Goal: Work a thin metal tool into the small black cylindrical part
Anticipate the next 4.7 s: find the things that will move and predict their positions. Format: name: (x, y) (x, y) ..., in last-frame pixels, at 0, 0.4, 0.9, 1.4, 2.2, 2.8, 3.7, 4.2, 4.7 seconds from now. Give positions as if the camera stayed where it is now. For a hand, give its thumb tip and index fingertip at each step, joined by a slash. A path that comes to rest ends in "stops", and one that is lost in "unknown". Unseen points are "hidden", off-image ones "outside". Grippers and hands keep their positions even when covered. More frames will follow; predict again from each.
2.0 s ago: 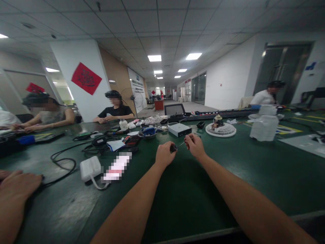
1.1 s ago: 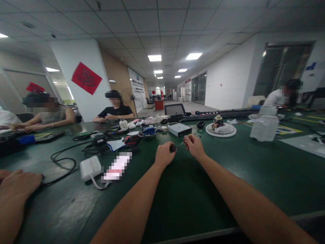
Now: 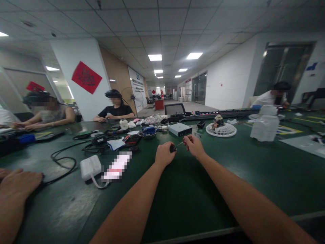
thin metal tool: (183, 142) (183, 142) (184, 142) (183, 142) (184, 142) (205, 151) hidden hidden hidden
small dark round cap: hidden hidden hidden hidden (184, 155) (180, 153) (179, 147) stops
left hand: (175, 151)/(175, 146) (175, 151)/(175, 146) (175, 151)/(175, 146) (175, 151)/(175, 147) (176, 152)/(176, 147) (175, 152)/(175, 147) (178, 153)/(179, 148) stops
right hand: (184, 136)/(185, 141) (185, 136)/(185, 140) (184, 136)/(185, 141) (184, 136)/(184, 141) (184, 136)/(185, 142) (179, 152)/(184, 151) (181, 149)/(178, 148) (180, 151)/(182, 149) (181, 150)/(181, 147)

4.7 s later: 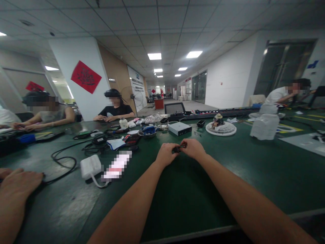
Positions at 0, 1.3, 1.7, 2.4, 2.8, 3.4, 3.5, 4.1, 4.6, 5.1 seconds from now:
left hand: (178, 154)/(180, 147) (175, 148)/(174, 143) stops
right hand: (181, 149)/(181, 146) (186, 134)/(185, 136) stops

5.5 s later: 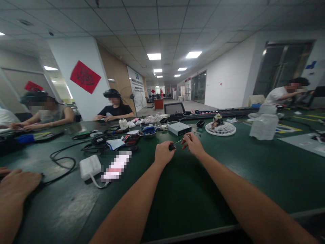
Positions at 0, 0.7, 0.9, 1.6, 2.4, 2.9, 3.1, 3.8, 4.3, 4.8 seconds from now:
thin metal tool: (182, 140) (184, 141) (184, 140) (183, 141) (193, 145) (200, 147) (200, 149) hidden hidden (185, 134)
left hand: (175, 149)/(174, 144) (175, 150)/(174, 144) (175, 150)/(174, 144) (175, 150)/(175, 145) (174, 151)/(174, 146) (173, 151)/(174, 147) (173, 151)/(174, 147) (178, 154)/(179, 148) (176, 153)/(180, 149) (174, 150)/(175, 145)
right hand: (184, 136)/(184, 138) (186, 135)/(186, 138) (186, 135)/(186, 138) (185, 135)/(185, 138) (182, 142)/(178, 142) (179, 152)/(178, 153) (181, 152)/(178, 150) (180, 149)/(181, 148) (180, 149)/(181, 147) (184, 135)/(183, 134)

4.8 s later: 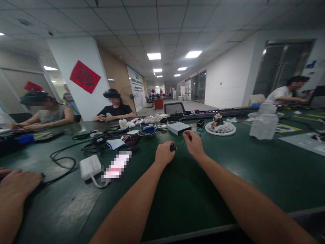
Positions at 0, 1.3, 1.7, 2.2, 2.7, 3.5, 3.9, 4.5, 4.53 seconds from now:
thin metal tool: (185, 134) (183, 140) (184, 141) (185, 141) (202, 151) hidden hidden (183, 138) (183, 138)
right hand: (184, 135)/(183, 134) (185, 135)/(184, 138) (184, 135)/(184, 138) (186, 134)/(186, 137) (180, 153)/(180, 151) (180, 148)/(181, 146) (182, 144)/(179, 142) (184, 134)/(184, 136) (184, 134)/(184, 136)

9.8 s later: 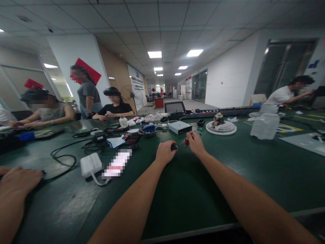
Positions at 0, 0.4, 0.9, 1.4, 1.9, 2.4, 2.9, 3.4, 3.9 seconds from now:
right hand: (187, 133)/(187, 136) (186, 132)/(186, 136) (187, 132)/(187, 135) (189, 132)/(189, 135) (187, 132)/(187, 136) (186, 134)/(187, 138) (191, 130)/(191, 137) (179, 143)/(179, 144) (179, 150)/(178, 149)

